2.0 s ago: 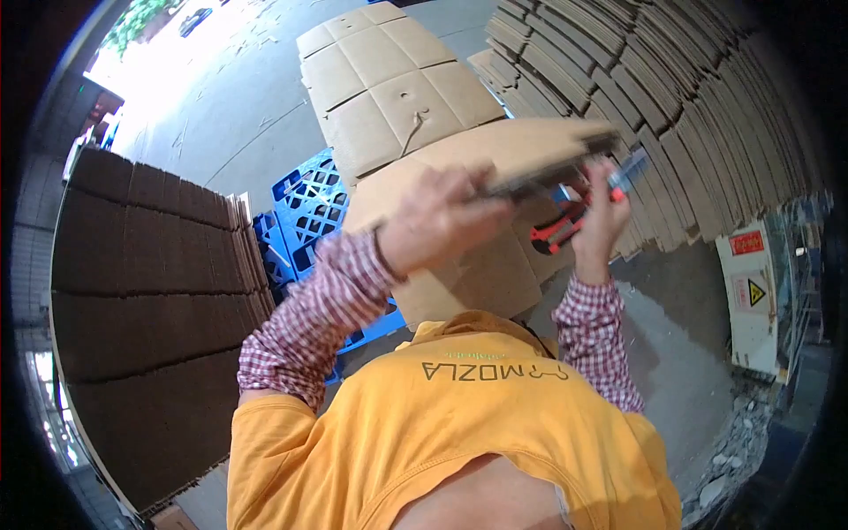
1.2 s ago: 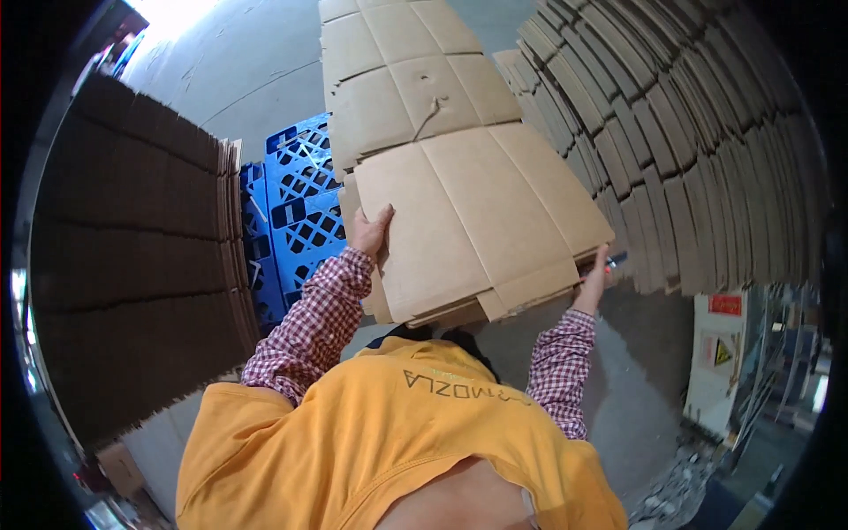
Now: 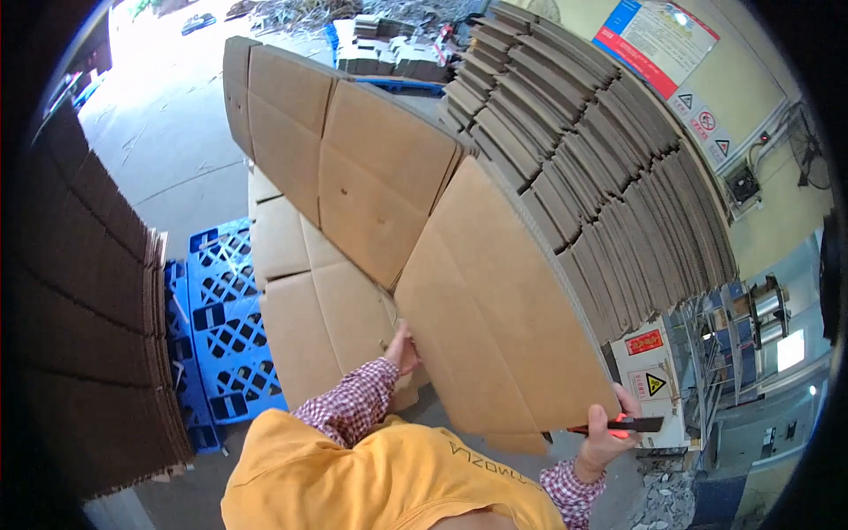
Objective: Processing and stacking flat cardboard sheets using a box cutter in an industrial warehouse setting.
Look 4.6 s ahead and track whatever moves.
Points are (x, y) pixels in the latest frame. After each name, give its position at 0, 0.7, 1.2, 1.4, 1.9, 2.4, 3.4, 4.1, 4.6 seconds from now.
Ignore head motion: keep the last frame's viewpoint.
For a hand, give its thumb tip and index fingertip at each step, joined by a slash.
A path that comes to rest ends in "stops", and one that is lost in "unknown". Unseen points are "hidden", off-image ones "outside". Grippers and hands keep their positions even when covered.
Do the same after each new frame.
orange and black box cutter: (617, 425) (660, 470) (781, 331) (781, 302) (737, 320) (709, 352) (509, 359) (526, 331) (526, 334)
bundle of flat brown cardboard sheets: (417, 232) (448, 290) (693, 209) (707, 192) (697, 204) hidden hidden hidden hidden
bunch of cardboard sheets with white printed undersides: (318, 298) (318, 298) (318, 298) (318, 298) (318, 298) (318, 298) (381, 305) (371, 266) (365, 248)
left hand: (404, 317)/(428, 322) (333, 272)/(355, 261) (517, 62)/(515, 60) (622, 16)/(624, 23) (642, 60)/(632, 65) (584, 122)/(577, 122) (338, 394)/(320, 399) (361, 395)/(335, 373) (365, 391)/(345, 380)
right hand: (595, 408)/(616, 389) (634, 461)/(646, 441) (786, 311)/(779, 302) (801, 267)/(798, 269) (751, 276)/(749, 291) (739, 330)/(730, 328) (490, 336)/(493, 342) (505, 314)/(508, 318) (506, 308)/(510, 311)

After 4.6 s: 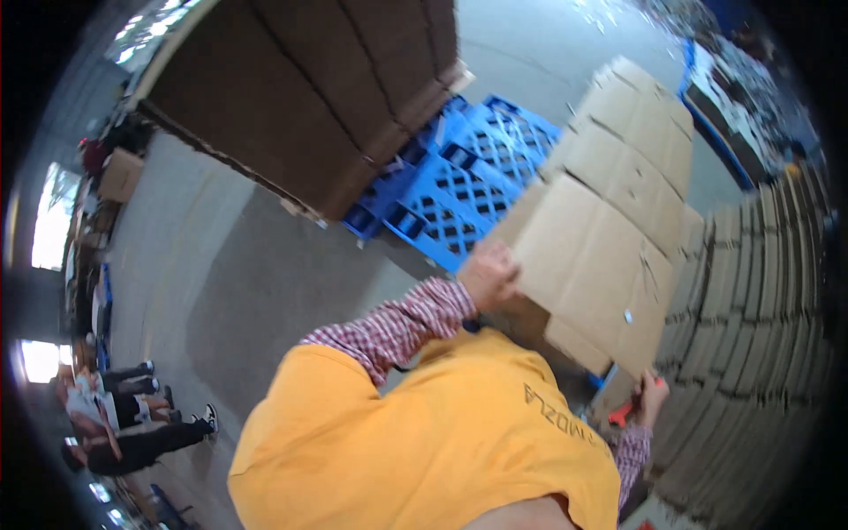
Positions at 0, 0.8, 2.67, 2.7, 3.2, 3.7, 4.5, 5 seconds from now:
orange and black box cutter: (633, 404) (645, 404) (671, 339) (670, 337) (681, 314) (704, 277) (745, 303) (656, 345)
bunch of cardboard sheets with white printed undersides: (610, 219) (614, 186) (613, 222) (612, 218) (613, 206) (637, 189) (671, 190) (671, 186)
left hand: (515, 295)/(512, 273) (633, 201)/(629, 195) (517, 257)/(536, 252) (526, 249)/(545, 244) (585, 175)/(587, 173) (663, 212)/(699, 203) (715, 175)/(748, 174) (705, 175)/(745, 157)
right hand: (646, 369)/(645, 375) (697, 372)/(681, 352) (696, 289)/(682, 280) (695, 289)/(681, 279) (670, 293)/(687, 261) (700, 248)/(704, 231) (764, 265)/(773, 264) (687, 324)/(671, 310)

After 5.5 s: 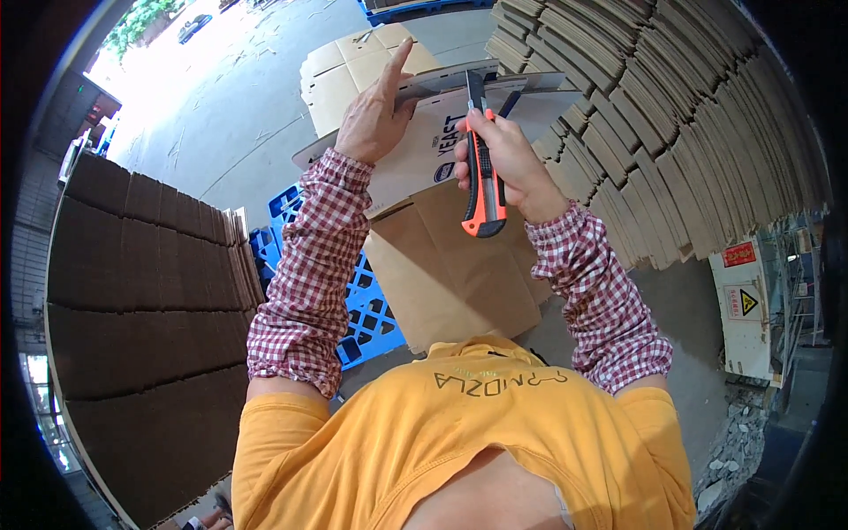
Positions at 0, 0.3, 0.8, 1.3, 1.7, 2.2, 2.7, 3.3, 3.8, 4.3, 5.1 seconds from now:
orange and black box cutter: (481, 162) (474, 167) (466, 178) (473, 186) (478, 186) (476, 179) (499, 169) (480, 128) (526, 156) (535, 188) (522, 164)
bunch of cardboard sheets with white printed undersides: (421, 109) (419, 108) (414, 113) (418, 120) (421, 120) (421, 119) (420, 117) (421, 120) (433, 175) (405, 212) (413, 176)
left hand: (411, 101)/(406, 42) (408, 99)/(404, 41) (401, 107)/(401, 43) (408, 111)/(408, 48) (411, 112)/(411, 49) (414, 114)/(414, 52) (414, 113)/(411, 51) (422, 112)/(418, 52) (428, 143)/(425, 103) (450, 348)/(462, 318) (405, 282)/(425, 256)
right hand: (472, 108)/(458, 128) (467, 114)/(455, 132) (456, 120)/(447, 141) (461, 131)/(451, 150) (463, 130)/(452, 152) (461, 124)/(453, 145) (487, 114)/(479, 134) (458, 101)/(464, 108) (498, 81)/(499, 87) (503, 105)/(504, 111) (483, 130)/(486, 127)

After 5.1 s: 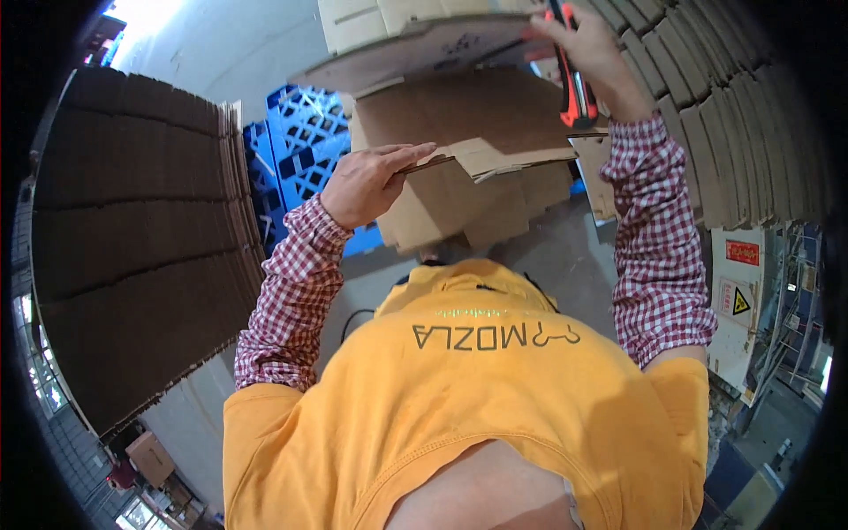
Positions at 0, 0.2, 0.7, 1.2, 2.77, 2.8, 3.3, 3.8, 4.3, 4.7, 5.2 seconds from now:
orange and black box cutter: (570, 66) (562, 71) (549, 19) (546, 12) (537, 17) (538, 17) (537, 22) (541, 17) (536, 4) (546, 21) (554, 30)
bunch of cardboard sheets with white printed undersides: (431, 50) (426, 62) (435, 23) (442, 19) (418, 44) (420, 43) (415, 49) (438, 31) (442, 22) (434, 25) (434, 14)
left hand: (401, 175)/(431, 147) (374, 114)/(406, 82) (425, 49)/(427, 11) (432, 8)/(428, 9) (470, 11)/(459, 3) (468, 10)/(457, 3) (465, 14)/(453, 13) outside outside outside (432, 6)/(448, 2)
right hand: (531, 15)/(533, 16) (519, 38)/(517, 37) (510, 4)/outside outside (501, 1)/outside (501, 2)/outside (498, 5)/(510, 0) outside (505, 3)/outside (522, 15)/outside (530, 19)/(542, 17)

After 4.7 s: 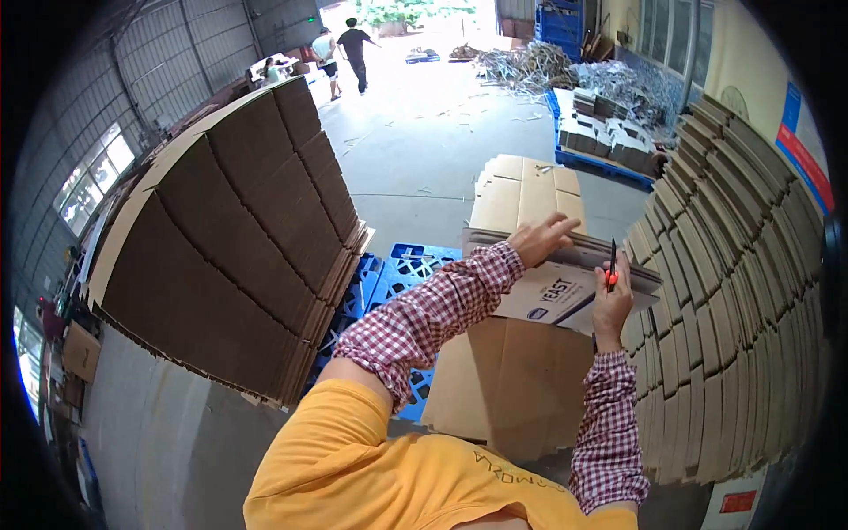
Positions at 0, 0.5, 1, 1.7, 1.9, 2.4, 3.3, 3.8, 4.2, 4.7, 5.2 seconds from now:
orange and black box cutter: (611, 276) (613, 284) (615, 331) (557, 423) (578, 472) (568, 439) (561, 418) (588, 361) (589, 357) (583, 346) (574, 331)
bunch of cardboard sheets with white printed undersides: (546, 258) (549, 251) (553, 253) (559, 263) (555, 259) (563, 263) (555, 257) stops
left hand: (568, 241)/(576, 224) (550, 245)/(560, 246) (549, 247)/(562, 247) (549, 247)/(565, 248) (550, 248)/(564, 249) (559, 249)/(574, 251) (548, 244)/(564, 245) (549, 249)/(564, 248) (551, 256)/(568, 255) (549, 241)/(565, 244) (551, 243)/(569, 243)
right hand: (598, 269)/(611, 257) (601, 273)/(610, 272) (624, 299)/(619, 297) (596, 519)/(508, 421) (617, 515)/(549, 454) (495, 488)/(443, 407) (571, 412)/(555, 380) (607, 339)/(593, 326) (603, 332)/(592, 323) (594, 321)/(580, 314) (583, 307)/(573, 306)

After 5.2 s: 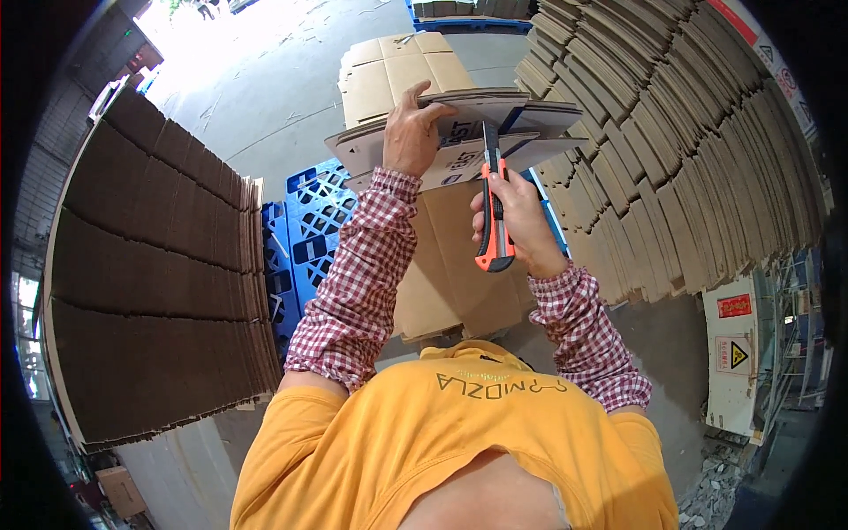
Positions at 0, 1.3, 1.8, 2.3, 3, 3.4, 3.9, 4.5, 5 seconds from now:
orange and black box cutter: (493, 201) (486, 206) (489, 203) (486, 209) (488, 221) (474, 240) (498, 205) (527, 158) (532, 174)
bunch of cardboard sheets with white printed undersides: (444, 126) (445, 125) (445, 124) (443, 126) (444, 127) (443, 126) (444, 123) (430, 165) (432, 177)
left hand: (430, 115)/(451, 108) (433, 116)/(450, 110) (433, 119)/(451, 111) (431, 119)/(449, 110) (434, 118)/(451, 109) (432, 116)/(450, 109) (428, 116)/(447, 108) (440, 277)/(447, 249) (433, 332)/(447, 309)
right hand: (493, 173)/(481, 175) (484, 178)/(469, 178) (484, 170)/(472, 172) (482, 181)/(469, 183) (483, 188)/(470, 191) (463, 210)/(448, 213) (482, 179)/(471, 178) (489, 113)/(502, 101) (497, 122)/(510, 109)

